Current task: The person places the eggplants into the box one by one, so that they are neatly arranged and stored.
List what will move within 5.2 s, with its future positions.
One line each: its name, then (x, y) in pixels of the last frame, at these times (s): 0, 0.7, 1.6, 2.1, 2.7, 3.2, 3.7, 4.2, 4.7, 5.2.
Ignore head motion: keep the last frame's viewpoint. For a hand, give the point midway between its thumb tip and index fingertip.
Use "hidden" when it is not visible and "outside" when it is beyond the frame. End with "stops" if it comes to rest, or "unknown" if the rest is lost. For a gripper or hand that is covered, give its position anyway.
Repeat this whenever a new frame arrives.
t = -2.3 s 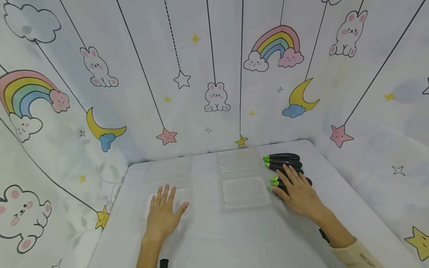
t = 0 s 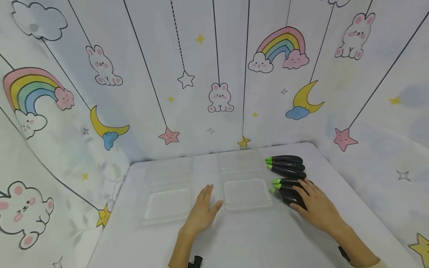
dark eggplant with green stem: (288, 197) (290, 197) (288, 198) (292, 197) (293, 191) (293, 187) (289, 181) (280, 178) (273, 177) (266, 174)
right hand: (294, 197) (297, 201) (299, 204) (300, 201) (304, 195) (305, 191) (298, 185) (290, 181) (282, 178) (275, 175)

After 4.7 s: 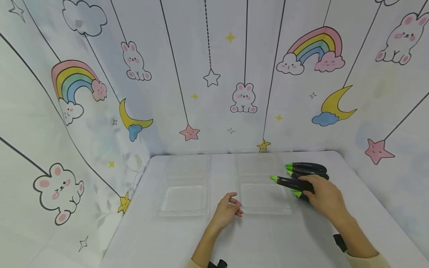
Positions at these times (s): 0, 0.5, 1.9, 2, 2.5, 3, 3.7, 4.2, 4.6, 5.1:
dark eggplant with green stem: (295, 184) (288, 181) (271, 180) (270, 181) (266, 183) stops
right hand: (305, 187) (298, 183) (281, 182) (280, 182) (276, 185) (274, 186) (273, 186) (276, 188) (281, 186) (294, 189)

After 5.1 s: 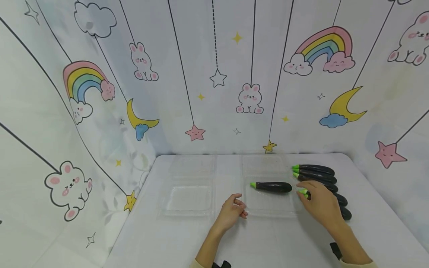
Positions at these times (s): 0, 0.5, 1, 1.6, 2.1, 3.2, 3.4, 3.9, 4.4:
dark eggplant with green stem: (343, 212) (343, 212) (343, 212) (324, 209) (325, 210) (327, 202) (327, 200) (329, 197) (325, 196)
right hand: (300, 191) (313, 199) (322, 205) (332, 209) (333, 211) (335, 203) (336, 202) (338, 201) (331, 198)

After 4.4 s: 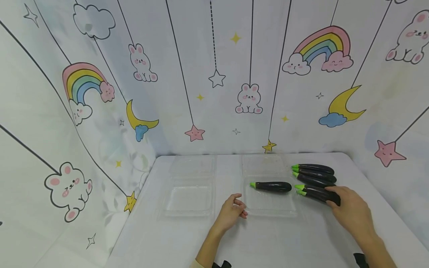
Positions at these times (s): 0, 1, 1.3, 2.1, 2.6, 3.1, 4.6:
dark eggplant with green stem: (320, 194) (297, 189) (291, 188) (279, 188) (274, 190) (273, 192) (274, 196)
right hand: (330, 197) (305, 192) (300, 191) (289, 189) (283, 192) (281, 194) (286, 189)

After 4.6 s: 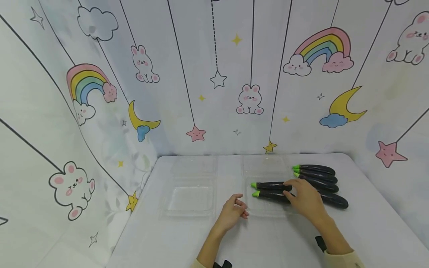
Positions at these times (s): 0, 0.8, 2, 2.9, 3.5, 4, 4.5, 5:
dark eggplant with green stem: (329, 199) (329, 199) (322, 200) (323, 194) (326, 191) (321, 190) (316, 191) (308, 193)
right hand: (287, 190) (316, 192) (332, 201) (333, 195) (335, 193) (328, 192) (322, 192) (314, 194)

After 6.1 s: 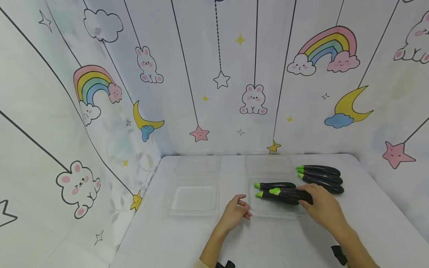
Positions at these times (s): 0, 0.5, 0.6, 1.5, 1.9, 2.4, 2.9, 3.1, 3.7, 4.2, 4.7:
dark eggplant with green stem: (292, 194) (285, 196) (284, 197) (278, 201) (277, 204) (277, 205) (281, 208) stops
left hand: (249, 202) (249, 202) (249, 202) (249, 202) (249, 202) (248, 201) (245, 189) (247, 184) (247, 175) stops
right hand: (301, 197) (293, 198) (292, 198) (285, 203) (284, 205) (285, 206) (298, 186) (302, 180) (304, 172) (300, 174) (300, 174)

